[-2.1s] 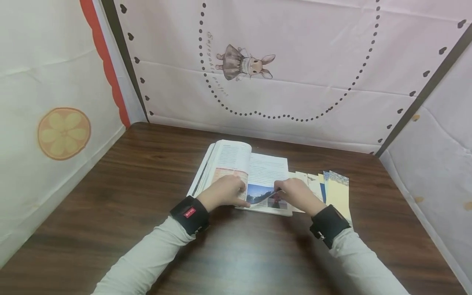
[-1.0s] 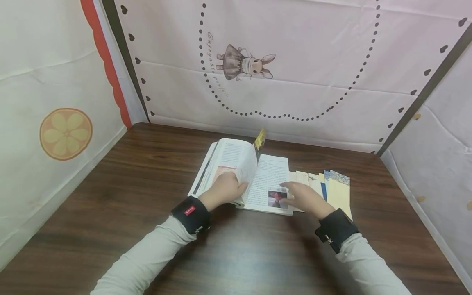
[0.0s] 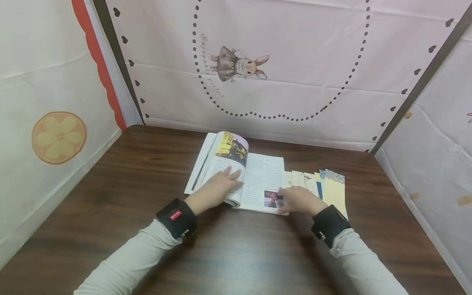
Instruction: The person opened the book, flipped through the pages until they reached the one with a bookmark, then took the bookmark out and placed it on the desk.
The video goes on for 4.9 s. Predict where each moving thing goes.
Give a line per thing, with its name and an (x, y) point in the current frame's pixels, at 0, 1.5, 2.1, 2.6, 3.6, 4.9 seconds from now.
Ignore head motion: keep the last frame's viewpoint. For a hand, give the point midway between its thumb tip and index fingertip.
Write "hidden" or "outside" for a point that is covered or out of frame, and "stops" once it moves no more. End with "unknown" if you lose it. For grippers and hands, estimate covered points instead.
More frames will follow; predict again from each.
left hand: (226, 183) (238, 190) (218, 165) unknown
right hand: (266, 202) (259, 172) (268, 204) (268, 203) (253, 176) (267, 203)

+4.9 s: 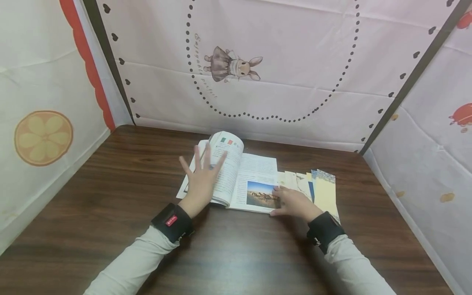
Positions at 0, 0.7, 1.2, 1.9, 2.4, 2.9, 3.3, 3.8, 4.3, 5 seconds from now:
left hand: (212, 167) (224, 187) (235, 193) (230, 185) (211, 167) (222, 191) (225, 191) (229, 195) (234, 193) (227, 179)
right hand: (261, 203) (264, 200) (257, 179) (260, 180) (259, 199) (259, 200) (259, 199) (259, 194) (243, 184) (257, 191)

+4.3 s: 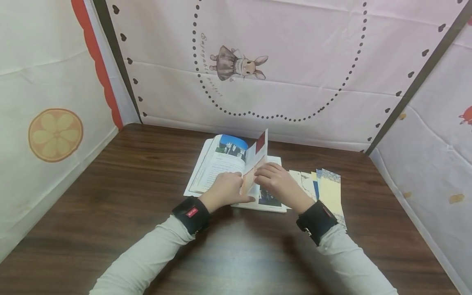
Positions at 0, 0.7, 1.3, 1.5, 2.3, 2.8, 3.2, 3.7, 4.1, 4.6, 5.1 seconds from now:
light blue bookmark: hidden (251, 182) (251, 182) (251, 182) (253, 178) (283, 177) (330, 189) (328, 194) (331, 190) stops
left hand: (238, 193) (231, 178) (212, 163) (224, 181) (226, 190) (226, 189) (226, 189) (226, 189) (226, 189) (231, 192) (235, 191)
right hand: (247, 184) (260, 191) (262, 197) (261, 198) (249, 182) (283, 182) (325, 196) (328, 199) (278, 186) (261, 197) (262, 199)

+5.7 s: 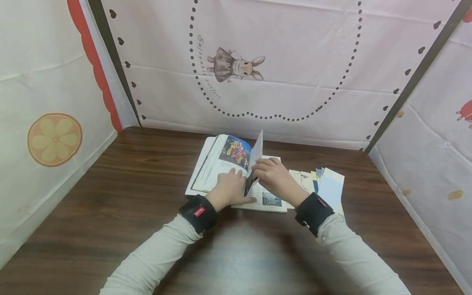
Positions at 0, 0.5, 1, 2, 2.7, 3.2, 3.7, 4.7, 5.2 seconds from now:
left hand: (240, 188) (229, 173) (215, 159) (239, 194) (224, 168) (215, 164) (227, 190) (233, 191) (226, 173)
right hand: (247, 177) (260, 195) (260, 199) (253, 177) (266, 194) (265, 203) unknown

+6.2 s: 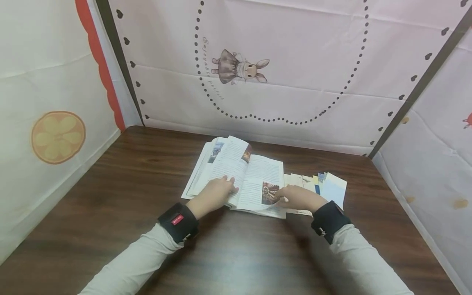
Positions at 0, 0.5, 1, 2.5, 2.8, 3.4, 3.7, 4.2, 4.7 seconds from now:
left hand: (226, 189) (235, 198) (231, 192) (223, 201) (228, 202) (236, 198) (232, 191) (216, 166) (225, 188)
right hand: (264, 202) (254, 181) (252, 177) (259, 201) (261, 202) (241, 186) (250, 176) (256, 200) (256, 199)

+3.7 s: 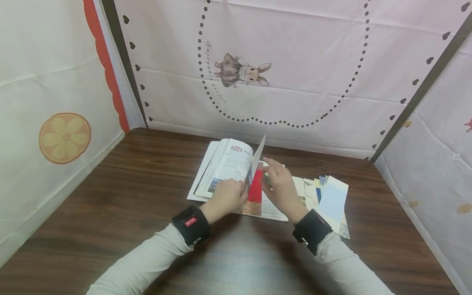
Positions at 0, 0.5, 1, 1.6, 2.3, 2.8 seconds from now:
red patterned bookmark: (254, 191) (254, 191) (254, 191) (252, 184) (297, 189) (338, 209)
left hand: (233, 192) (218, 168) (226, 189) (228, 189) (223, 175) (174, 167)
right hand: (251, 177) (257, 201) (257, 201) (250, 192) (297, 198) (335, 213)

